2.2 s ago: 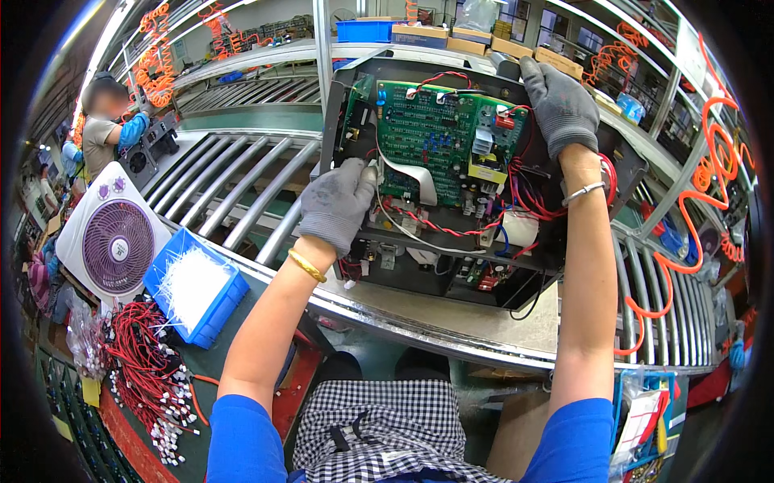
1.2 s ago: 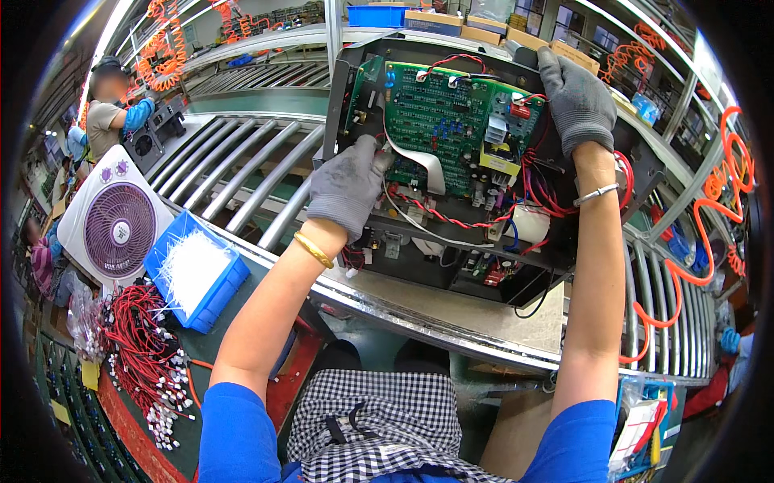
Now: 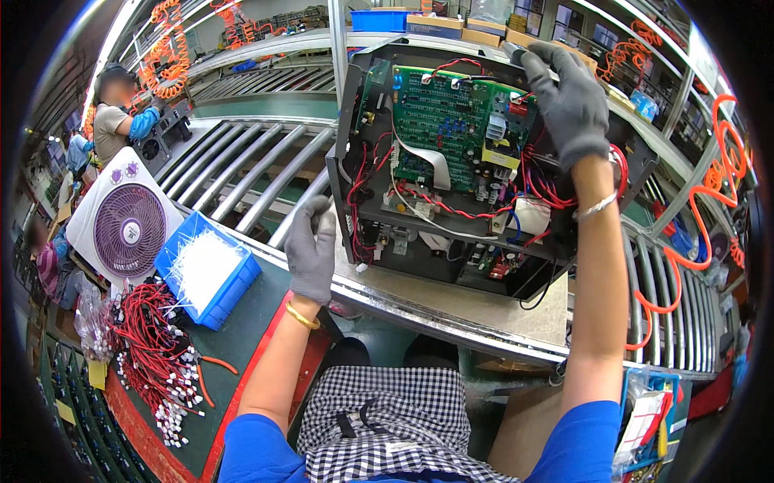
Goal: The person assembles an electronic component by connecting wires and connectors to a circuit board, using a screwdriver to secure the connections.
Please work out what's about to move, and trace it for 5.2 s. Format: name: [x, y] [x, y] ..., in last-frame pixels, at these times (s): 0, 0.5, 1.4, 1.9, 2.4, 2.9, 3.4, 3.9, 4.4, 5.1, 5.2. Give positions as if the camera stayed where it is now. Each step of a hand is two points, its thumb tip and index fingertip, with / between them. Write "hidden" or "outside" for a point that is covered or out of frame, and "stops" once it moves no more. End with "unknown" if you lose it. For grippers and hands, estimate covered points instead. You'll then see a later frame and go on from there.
red and black wire bundle with white connectors: [356, 217] [357, 212] [368, 185] [362, 186] [330, 226] [320, 213] [324, 208] [325, 210] [354, 184] [361, 244] [361, 244]
white wire with connector: [429, 225] hidden hidden hidden [350, 190] [347, 180] [345, 177] [424, 222] [427, 230] stops
left hand: [331, 215]/[324, 202] [356, 227]/[346, 201] [374, 195]/[366, 179] [364, 199]/[361, 200] [323, 197]/[339, 208] [306, 169]/[334, 173] [315, 167]/[344, 178] [322, 179]/[334, 189] [378, 213]/[378, 200] [367, 182]/[369, 179] [369, 177]/[374, 183]
right hand: [527, 59]/[536, 59] [367, 197]/[378, 203] [384, 185]/[388, 182] [373, 181]/[381, 189] [383, 197]/[383, 193] [370, 184]/[364, 185] [358, 192]/[371, 198] [382, 207]/[364, 217] [370, 225]/[368, 214] [415, 295]/[412, 287] [428, 293]/[422, 291]

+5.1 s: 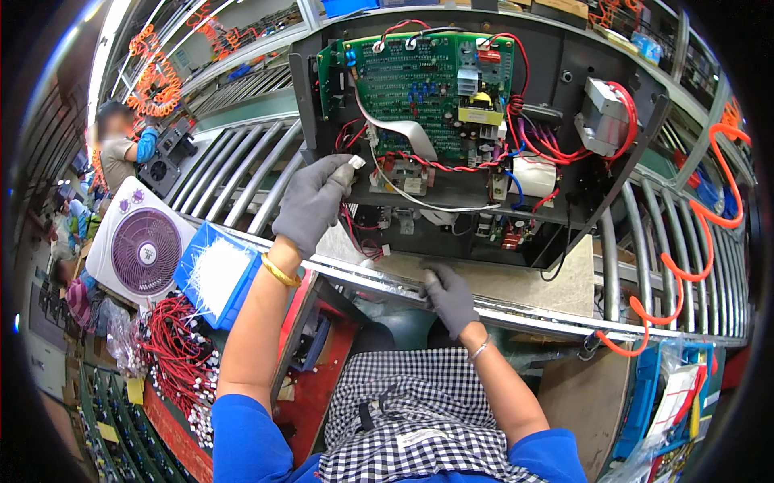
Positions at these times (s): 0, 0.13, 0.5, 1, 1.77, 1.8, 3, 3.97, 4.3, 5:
left hand: [346, 167]/[352, 164] [346, 162]/[357, 167] [343, 162]/[345, 160] [357, 166]/[344, 164] [366, 166]/[353, 175] [366, 165]/[353, 174] [357, 168]/[348, 178] [350, 180]/[337, 187] [357, 172]/[355, 170] [362, 164]/[355, 152]
right hand: [425, 276]/[422, 267] [438, 272]/[433, 269] [434, 280]/[427, 272] [432, 287]/[425, 279] [430, 294]/[423, 284] [430, 294]/[423, 284] [434, 295]/[425, 286] [436, 296]/[426, 287] [431, 294]/[423, 285] [596, 267]/[573, 253]

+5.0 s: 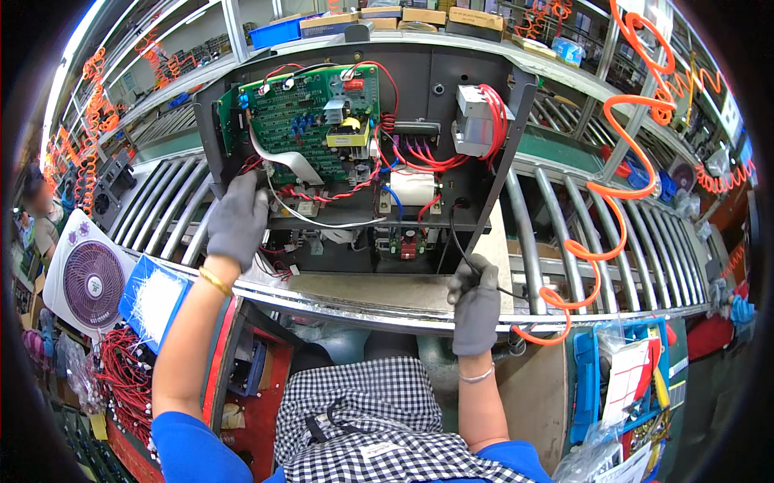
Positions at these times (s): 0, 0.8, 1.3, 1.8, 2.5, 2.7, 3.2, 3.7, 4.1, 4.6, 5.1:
thin black cable: [469, 266] [468, 210] [450, 197] [448, 177] [440, 165] [439, 163] [429, 160] [422, 162] [414, 163] [408, 161] [367, 173]
left hand: [265, 191]/[260, 180] [369, 199]/[365, 170] [386, 203]/[375, 161] [395, 193]/[378, 159] [396, 191]/[382, 156] [401, 192]/[388, 153] [401, 178]/[405, 177] [401, 163]/[394, 157] [388, 174]/[387, 164] [381, 161]/[388, 167] [338, 198]/[341, 193]
right hand: [501, 264]/[476, 253] [478, 238]/[479, 218] [466, 203]/[461, 181] [467, 195]/[460, 174] [457, 180]/[449, 160] [452, 175]/[445, 164] [445, 169]/[443, 162] [458, 181]/[459, 167] [451, 175]/[452, 166] [449, 171]/[450, 163] [464, 197]/[478, 188]

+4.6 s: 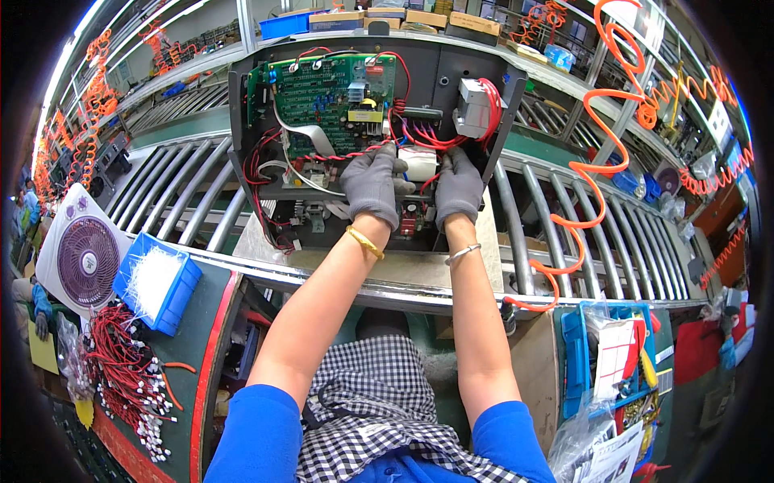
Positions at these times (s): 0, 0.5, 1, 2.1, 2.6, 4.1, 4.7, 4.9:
thin black cable: [411, 145] [376, 151] [371, 161] [406, 143] hidden hidden hidden hidden
left hand: [388, 142]/[393, 149] [349, 172]/[350, 169] [342, 196]/[343, 189] [387, 149]/[391, 140] [376, 145]/[384, 147] [373, 144]/[380, 149] [376, 144]/[382, 144] [373, 138]/[378, 136]
right hand: [446, 156]/[447, 150] [460, 178]/[472, 172] [450, 166]/[457, 159] [398, 157]/[400, 146] [398, 141]/[405, 133] [400, 135]/[409, 130] [400, 132]/[409, 128] [395, 126]/[408, 120]

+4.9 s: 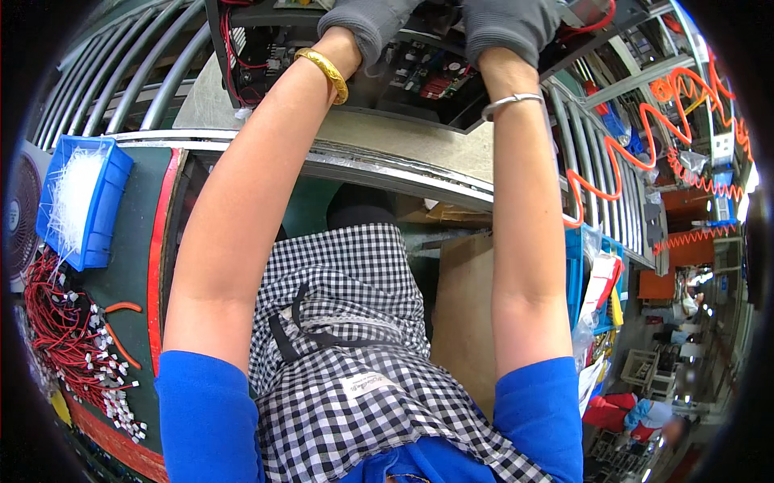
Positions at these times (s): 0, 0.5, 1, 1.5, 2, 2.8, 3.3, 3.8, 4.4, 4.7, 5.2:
red and black wire bundle with white connectors: [230, 66] [230, 66] [230, 66] [230, 66] [230, 66] [230, 66] [230, 66] [230, 66] [230, 66] [230, 66] [283, 59]
bunch of white zip ties: hidden hidden hidden hidden hidden hidden hidden hidden [35, 205] hidden [208, 191]
left hand: outside [426, 1]/[426, 0] [472, 123]/[473, 91] [507, 93]/[501, 69] [497, 98]/[493, 62] [249, 197]/[246, 174] [88, 205]/[79, 176] [98, 199]/[102, 175] unknown
right hand: outside [532, 84]/[536, 74] [529, 95]/[521, 91] [510, 120]/[507, 111] [504, 102]/[511, 78] [391, 134]/[385, 123] [328, 172]/[326, 166] [318, 172]/[318, 164] [314, 170]/[313, 160] [265, 114]/[276, 69] [314, 77]/[272, 110]

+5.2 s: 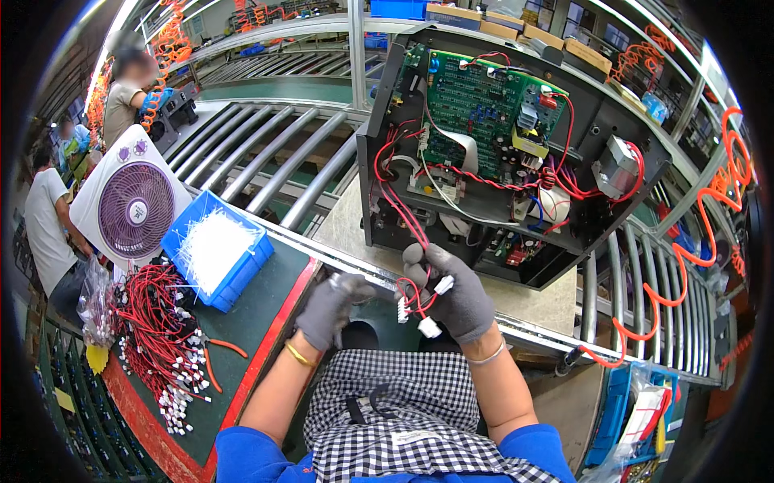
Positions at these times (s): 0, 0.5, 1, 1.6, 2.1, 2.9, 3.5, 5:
red and black wire bundle with white connectors: [411, 232] [355, 208] [334, 192] [346, 192] [356, 218] [370, 231] [334, 227] [336, 198]
bunch of white zip ties: [339, 296] [330, 239] [318, 206] [321, 210] [327, 264] [353, 269] [293, 313] [303, 258]
left hand: [353, 277]/[363, 278] [345, 217]/[365, 212] [317, 169]/[344, 166] [329, 179]/[356, 175] [336, 241]/[367, 251] [362, 273]/[360, 247] [269, 278]/[308, 246] [317, 239]/[276, 198]
right hand: [429, 248]/[400, 263] [369, 237]/[380, 246] [408, 174]/[420, 168] [404, 158]/[412, 164] [391, 158]/[379, 166] [366, 196]/[358, 223] [401, 167]/[383, 183] [356, 199]/[344, 218]

